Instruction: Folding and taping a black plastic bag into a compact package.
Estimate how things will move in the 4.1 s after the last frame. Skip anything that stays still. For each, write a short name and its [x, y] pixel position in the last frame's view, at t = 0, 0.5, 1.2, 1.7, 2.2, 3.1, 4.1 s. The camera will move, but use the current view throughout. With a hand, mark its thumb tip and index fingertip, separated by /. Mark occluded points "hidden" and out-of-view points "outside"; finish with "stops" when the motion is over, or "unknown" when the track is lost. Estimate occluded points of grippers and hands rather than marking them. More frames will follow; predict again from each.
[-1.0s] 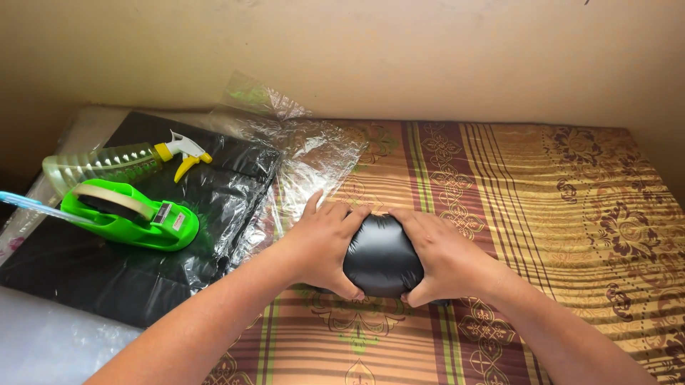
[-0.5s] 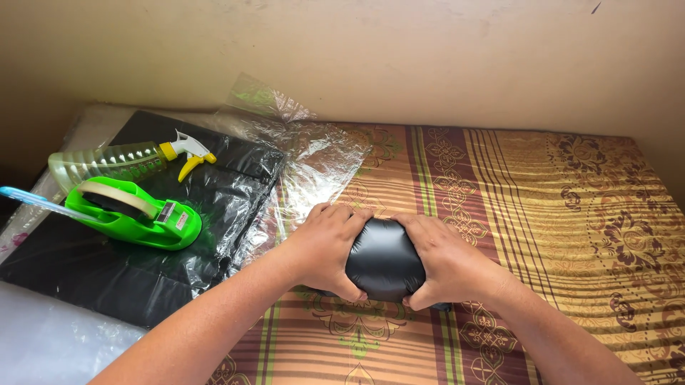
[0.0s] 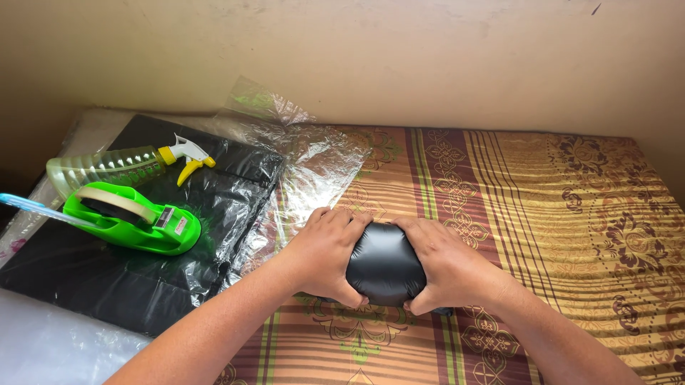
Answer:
black plastic-wrapped package: [384, 263] [384, 263] [445, 286] [588, 277] [528, 289] hidden hidden
left hand: [363, 302]/[371, 216] [363, 301]/[370, 208] [333, 316]/[325, 250] [388, 293]/[369, 218] [359, 261]/[312, 200] [392, 294]/[378, 249] [417, 335]/[411, 275]
right hand: [411, 312]/[394, 223] [408, 312]/[393, 221] [473, 359]/[468, 253] [585, 338]/[643, 267] [508, 302]/[551, 315] outside [427, 217]/[453, 183]

